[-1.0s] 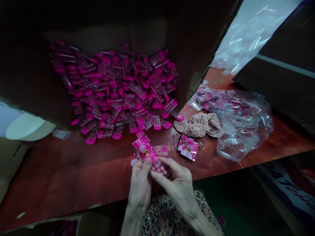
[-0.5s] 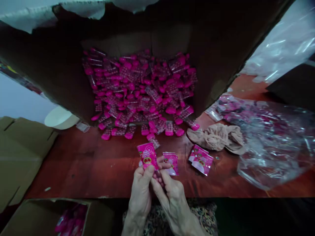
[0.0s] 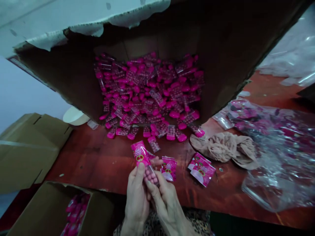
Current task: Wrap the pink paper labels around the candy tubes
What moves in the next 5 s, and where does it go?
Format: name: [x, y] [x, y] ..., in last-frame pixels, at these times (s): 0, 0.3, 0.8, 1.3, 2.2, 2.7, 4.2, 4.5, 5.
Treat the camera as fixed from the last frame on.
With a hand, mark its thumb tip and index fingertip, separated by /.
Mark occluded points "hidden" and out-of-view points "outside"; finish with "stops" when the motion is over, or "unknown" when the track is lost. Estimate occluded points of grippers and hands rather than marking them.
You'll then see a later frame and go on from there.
pink-capped candy tube 1: [149, 173] [146, 170] [135, 170] hidden hidden hidden hidden hidden hidden
pink printed label 1: [141, 155] [136, 156] [133, 164] hidden hidden hidden hidden hidden hidden
pink-capped candy tube 2: [171, 132] [171, 132] [171, 132] [171, 132] [171, 132] [171, 132] [146, 165] [149, 170] [152, 168]
pink printed label 2: [168, 168] [168, 168] [168, 168] [168, 168] [162, 164] [149, 164] [134, 152] [139, 153] [142, 148]
left hand: [145, 161]/[154, 161] [142, 165]/[151, 166] [134, 172]/[142, 177] unknown
right hand: [150, 180]/[144, 176] [144, 176]/[142, 177] [131, 180]/[133, 186] [212, 147]/[211, 147] [165, 166]/[160, 167] [153, 165]/[152, 171] [148, 160]/[141, 167] [148, 163]/[144, 174] [152, 162]/[147, 172]

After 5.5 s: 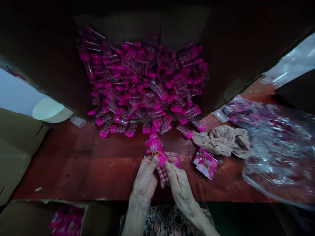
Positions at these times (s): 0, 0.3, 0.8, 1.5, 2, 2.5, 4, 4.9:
pink-capped candy tube 2: [163, 170] [164, 168] [163, 171] [164, 172] [164, 172] [157, 166] [156, 166] [149, 167]
pink printed label 2: [156, 149] [157, 149] [156, 152] [154, 154] [154, 155] [146, 152] [144, 154] [140, 157]
left hand: [160, 155]/[168, 156] [162, 156]/[164, 163] [162, 161]/[163, 168] [159, 162]/[162, 166] [162, 165]/[163, 165] [149, 158]/[154, 156] [150, 159]/[157, 156] [143, 162]/[151, 160]
right hand: [166, 163]/[158, 174] [168, 163]/[162, 170] [170, 164]/[160, 175] [167, 161]/[164, 178] [167, 162]/[162, 177] [157, 168]/[155, 175] [156, 171]/[153, 178] [150, 174]/[149, 182]

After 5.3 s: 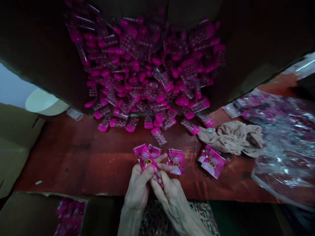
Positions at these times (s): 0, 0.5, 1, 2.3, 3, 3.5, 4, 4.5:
pink printed label 3: [176, 161] [176, 161] [176, 161] [176, 161] [178, 166] [168, 168] [182, 157] [171, 167]
left hand: [153, 165]/[162, 168] [153, 164]/[161, 160] [147, 160]/[159, 162] unknown
right hand: [153, 178]/[150, 180] [156, 176]/[153, 182] [152, 180]/[149, 182] [228, 133]/[223, 138] [181, 168]/[173, 166] [174, 163]/[169, 164] [190, 156]/[187, 158] [174, 167]/[169, 166]

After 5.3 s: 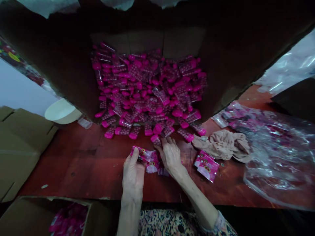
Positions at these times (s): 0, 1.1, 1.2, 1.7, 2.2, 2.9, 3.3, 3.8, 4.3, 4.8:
pink-capped candy tube 3: [157, 142] [159, 158] [160, 158] [161, 159] [166, 159] [163, 160] [167, 158] [159, 161] [53, 217] hidden
pink printed label 3: [142, 155] [142, 149] [143, 148] [148, 145] [151, 146] [152, 149] [162, 154] [155, 159] [49, 219] hidden
crumpled beige cloth: [223, 145] [223, 145] [223, 145] [223, 145] [223, 145] [223, 145] [223, 145] [223, 145] [224, 142] [212, 144]
left hand: [138, 146]/[137, 149] [150, 147]/[149, 148] [152, 148]/[150, 148] [154, 147]/[156, 147] [161, 151]/[164, 149] [159, 152]/[162, 152] [167, 160]/[170, 163] [163, 162]/[167, 164] [78, 195]/[90, 185] [150, 165]/[152, 164]
right hand: [158, 143]/[159, 142] [158, 162]/[160, 159] [160, 162]/[161, 157] [161, 162]/[161, 155] [163, 163]/[163, 156] [160, 170]/[165, 154] [164, 167]/[174, 160] [157, 169]/[162, 163] [219, 144]/[216, 146] [177, 164]/[183, 153]

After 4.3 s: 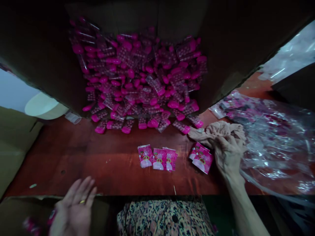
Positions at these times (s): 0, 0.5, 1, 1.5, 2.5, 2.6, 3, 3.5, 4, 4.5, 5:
pink-capped candy tube 4: [181, 127] [181, 127] [181, 127] [181, 127] [181, 127] [181, 127] [181, 127] [181, 127] [176, 129] [184, 136] [157, 158]
pink printed label 4: [159, 159] [159, 159] [168, 158] [165, 165] [160, 160] [157, 160] [155, 161] [147, 159] [138, 154] [134, 151] [136, 149]
crumpled beige cloth: [220, 134] [208, 137] [208, 137] [213, 135] [235, 144] stops
left hand: [62, 199]/[77, 185] [142, 162]/[145, 159] [151, 158]/[152, 156] [162, 155]/[158, 155] [154, 151]/[152, 152] [152, 152]/[151, 153] [144, 152]/[149, 152] [148, 155]/[146, 154] [135, 148]/[132, 148] [130, 147]/[128, 146] [132, 144]/[133, 145]
right hand: [214, 137]/[211, 138] [171, 158]/[177, 147] [168, 158]/[164, 159] [202, 138]/[198, 136] [159, 168]/[158, 166] [157, 164]/[159, 174] [160, 160]/[163, 176] [153, 163]/[150, 170] [172, 130]/[171, 127] [175, 138]/[183, 130] [155, 159]/[160, 145]

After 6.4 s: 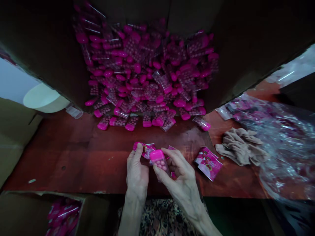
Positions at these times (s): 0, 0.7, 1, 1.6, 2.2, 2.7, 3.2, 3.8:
pink-capped candy tube 4: [159, 163] [165, 158] [165, 159] [179, 137] [179, 137] [179, 137] [179, 137] [177, 139]
pink printed label 4: [143, 149] [143, 147] [145, 148] [148, 149] [150, 150] [153, 155] [157, 158] [147, 155]
left hand: [142, 143]/[142, 146] [149, 142]/[148, 145] [149, 142]/[150, 144] [154, 144]/[153, 144] [157, 151]/[155, 147] [155, 149]/[153, 151] [153, 147]/[153, 148] [139, 143]/[141, 147]
right hand: [159, 165]/[160, 150] [165, 160]/[167, 149] [164, 160]/[166, 149] [170, 151]/[169, 140] [162, 153]/[161, 156] [163, 154]/[162, 146] [165, 149]/[165, 160] [180, 142]/[177, 138]

